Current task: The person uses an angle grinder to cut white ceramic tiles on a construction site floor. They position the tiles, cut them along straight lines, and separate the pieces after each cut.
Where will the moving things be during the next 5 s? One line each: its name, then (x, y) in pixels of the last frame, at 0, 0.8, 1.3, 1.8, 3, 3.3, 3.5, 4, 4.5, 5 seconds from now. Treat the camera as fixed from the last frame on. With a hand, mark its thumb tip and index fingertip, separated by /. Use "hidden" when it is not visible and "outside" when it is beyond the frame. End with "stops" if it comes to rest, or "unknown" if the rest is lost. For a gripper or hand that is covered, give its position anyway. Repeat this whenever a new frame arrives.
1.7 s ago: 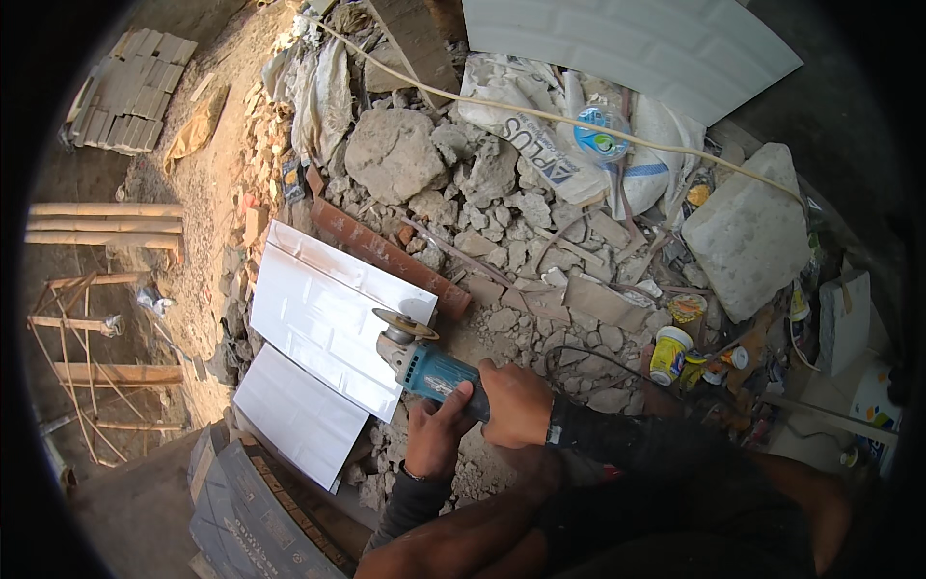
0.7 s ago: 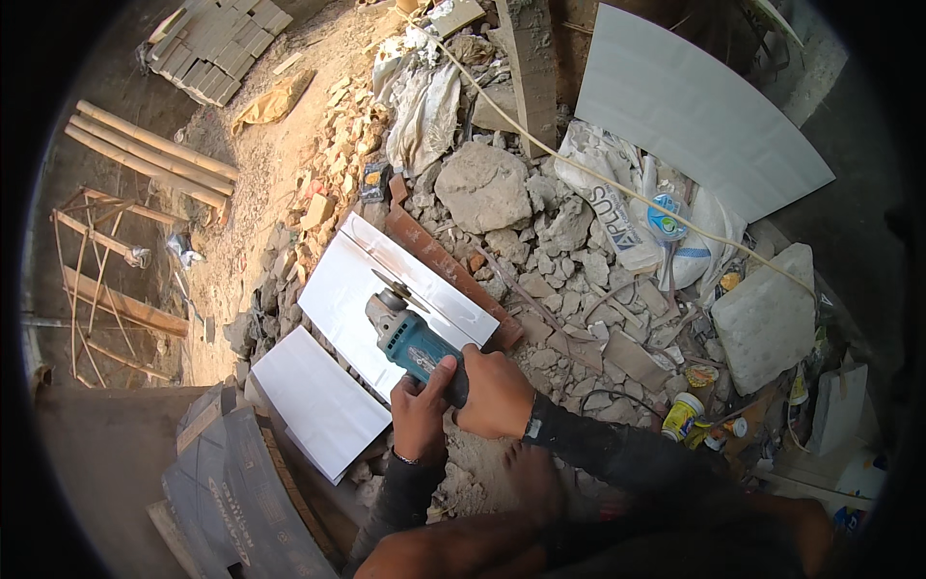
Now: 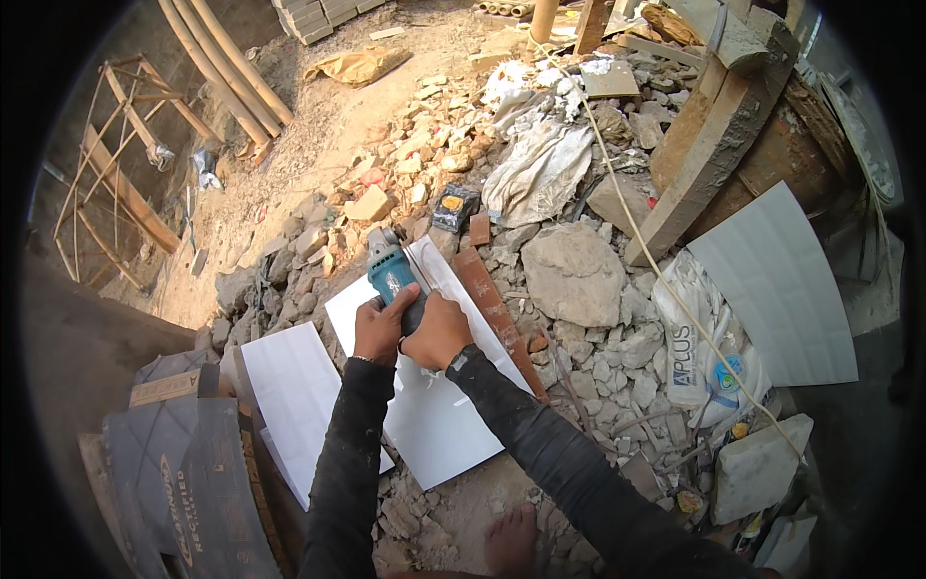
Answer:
teal angle grinder: (394, 276) (390, 276) (391, 275) (393, 278) (391, 278) (392, 280) (394, 284) (396, 286) (399, 292) (402, 297)
left hand: (413, 287)/(412, 295) (408, 284)/(409, 294) (408, 283)/(410, 295) (362, 297)/(368, 311) (359, 326)/(348, 331) stops

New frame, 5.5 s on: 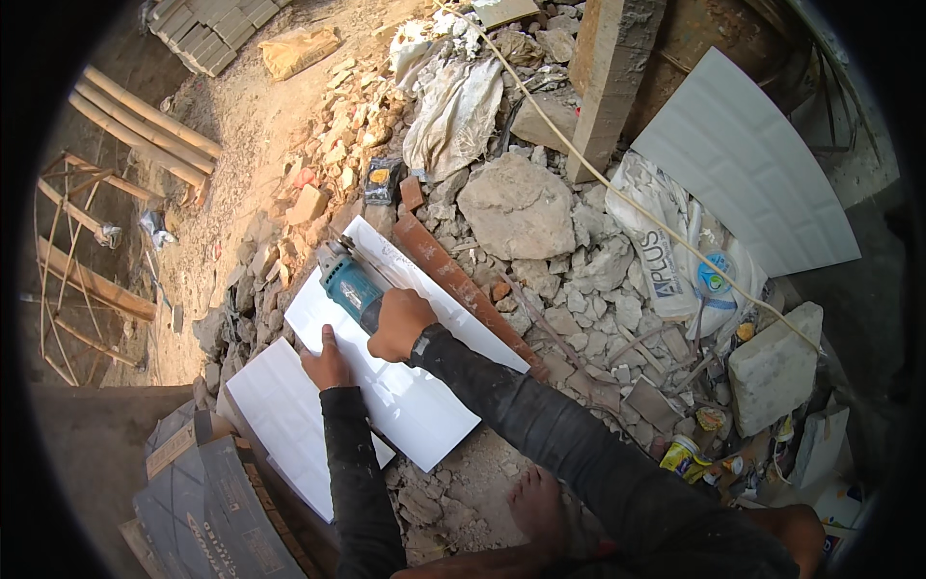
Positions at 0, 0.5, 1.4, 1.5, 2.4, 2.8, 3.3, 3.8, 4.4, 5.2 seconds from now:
teal angle grinder: (354, 289) (357, 292) (375, 311) (374, 311) (382, 319) (388, 325) (388, 323) (396, 331) (404, 340) (416, 354)
right hand: (382, 342)/(395, 315) (383, 345)/(397, 317) (406, 367)/(419, 333) (405, 366)/(419, 332) (415, 373)/(429, 340) (423, 383)/(436, 348) (422, 380)/(435, 347) (430, 388)/(444, 355) (440, 396)/(453, 365) (455, 409)/(468, 378)

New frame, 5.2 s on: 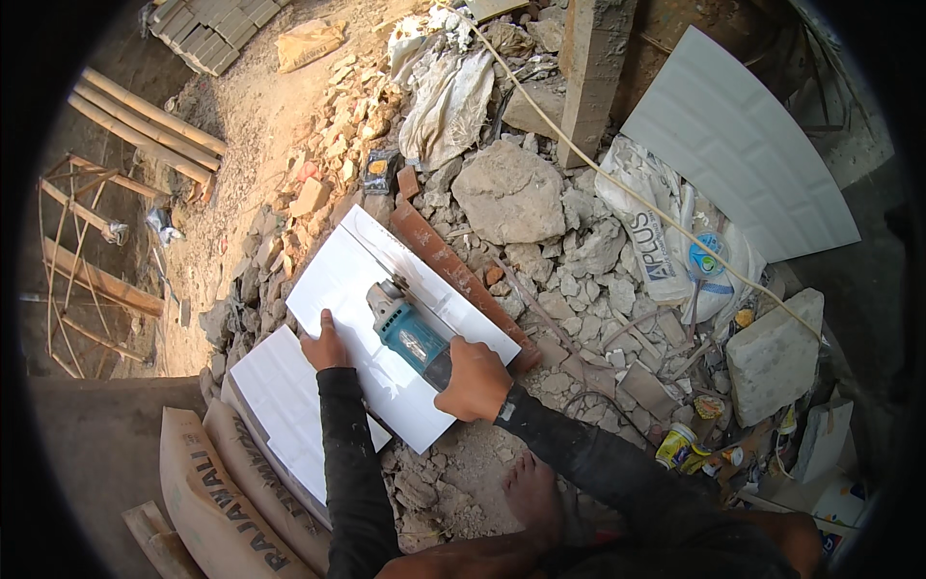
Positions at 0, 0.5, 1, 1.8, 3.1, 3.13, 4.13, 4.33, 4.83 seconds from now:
teal angle grinder: (411, 337) (415, 341) (417, 345) (424, 351) (440, 371) (440, 371) (450, 377) (452, 378) (460, 385)
left hand: (322, 310)/(316, 320) (382, 356)/(383, 361) (442, 356)/(443, 361) (449, 360)/(450, 376) (463, 381)/(465, 390) (464, 381)/(465, 391) (477, 389)/(477, 396) (482, 390)/(479, 405) (489, 396)/(487, 413)
right hand: (448, 391)/(462, 362) (449, 397)/(465, 364) (453, 401)/(468, 366) (461, 407)/(475, 373) (477, 427)/(489, 391) (478, 428)/(490, 391) (490, 433)/(503, 399) (492, 435)/(505, 402) (500, 440)/(512, 408)

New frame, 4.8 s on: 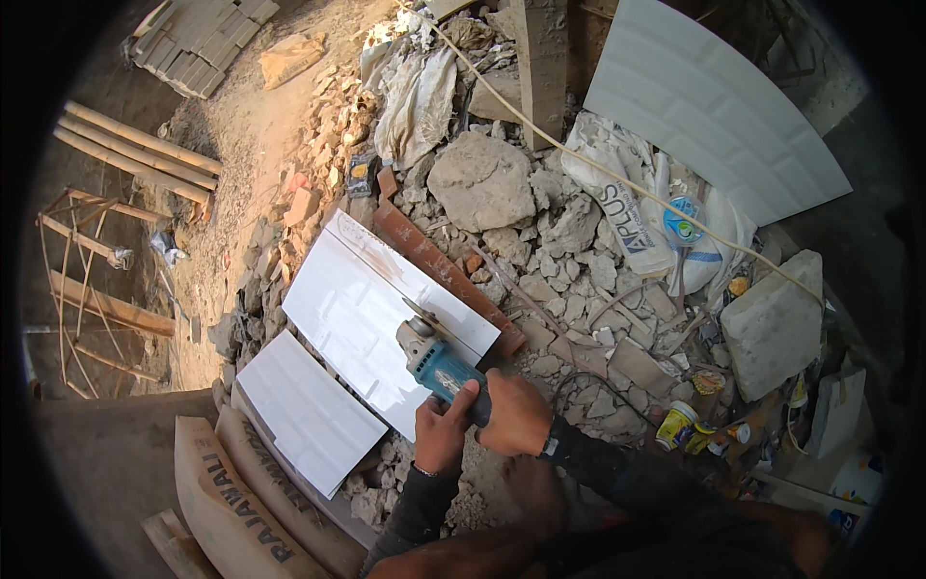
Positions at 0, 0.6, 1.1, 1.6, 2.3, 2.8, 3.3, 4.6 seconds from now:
teal angle grinder: (444, 372) (449, 376) (448, 376) (453, 378) (460, 384) (464, 387) stops
left hand: (470, 380)/(472, 398) (477, 387)/(478, 399) (476, 385)/(478, 400) (480, 391)/(480, 395) (487, 397)/(488, 401) (491, 401)/(493, 403) stops
right hand: (488, 425)/(499, 392) (494, 431)/(503, 395) (494, 429)/(504, 396) (497, 431)/(506, 395) (504, 440)/(514, 401) (510, 441)/(518, 405) stops

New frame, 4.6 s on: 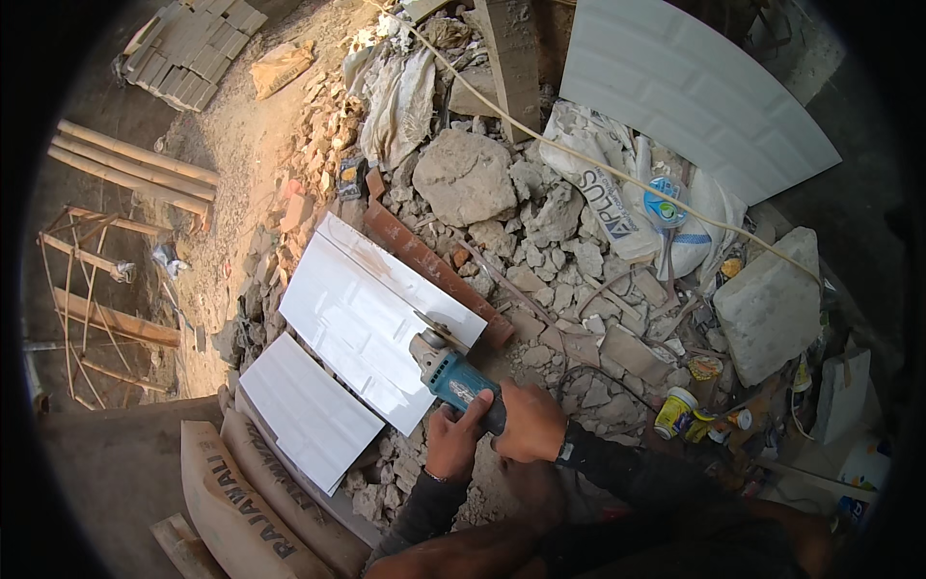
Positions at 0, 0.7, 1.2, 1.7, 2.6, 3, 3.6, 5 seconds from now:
teal angle grinder: (459, 382) (460, 383) (461, 384) (461, 384) (453, 341) (468, 300) (483, 272) (461, 306)
white ceramic tile: (370, 326) (370, 326) (370, 326) (370, 326) (370, 326) (370, 326) (376, 314) (306, 397)
left hand: (483, 394)/(487, 396) (485, 395)/(488, 398) (487, 397)/(491, 399) (487, 396)/(490, 400) (483, 356)/(479, 354) (502, 319)/(503, 319) (381, 358)/(390, 385) (294, 421)/(291, 428)
right hand: (505, 432)/(513, 401) (507, 435)/(514, 401) (508, 437)/(516, 401) (506, 437)/(515, 400) (489, 400)/(499, 364) (494, 357)/(501, 326) (509, 355)/(513, 318) (492, 376)/(492, 346)

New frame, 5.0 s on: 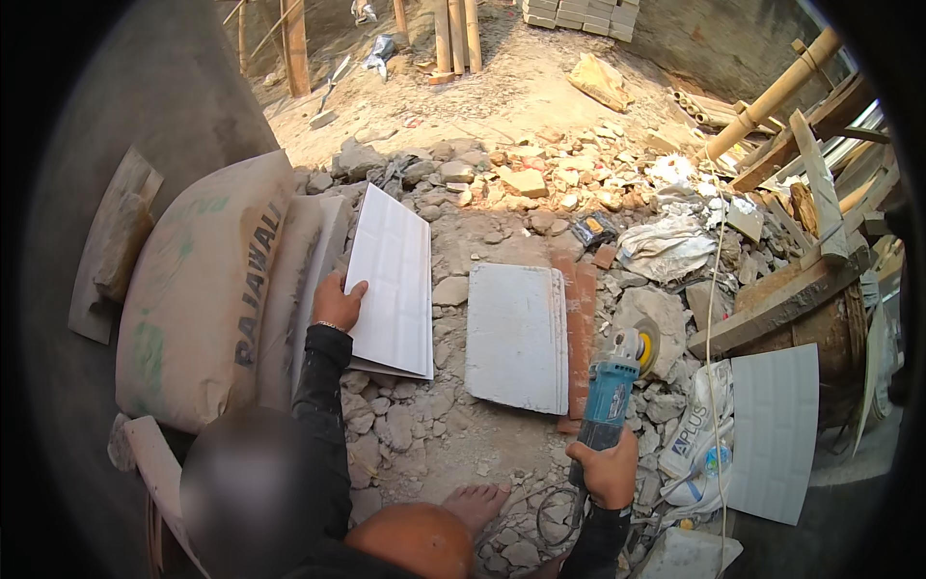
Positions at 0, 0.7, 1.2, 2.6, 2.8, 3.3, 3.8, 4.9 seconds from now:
teal angle grinder: (609, 395) (603, 397) (579, 378) (422, 334) (401, 333) (374, 331) (403, 331) (453, 321)
white ceramic tile: (774, 430) (774, 430) (774, 430) (745, 355) (611, 337) (526, 323) (516, 327) (515, 312)
left hand: (363, 283)/(349, 281) (360, 302)/(338, 299) (599, 409)/(599, 406) (439, 363)/(454, 338) (420, 366)/(436, 337) (394, 364)/(408, 336) (422, 362)/(433, 338) (476, 351)/(480, 337)
right hand: (576, 446)/(592, 431) (569, 447)/(589, 430) (567, 431)/(590, 415) (807, 384)/(812, 382) (677, 312)/(670, 323) (581, 298)/(579, 319) (571, 301)/(574, 327) (573, 302)/(582, 311)

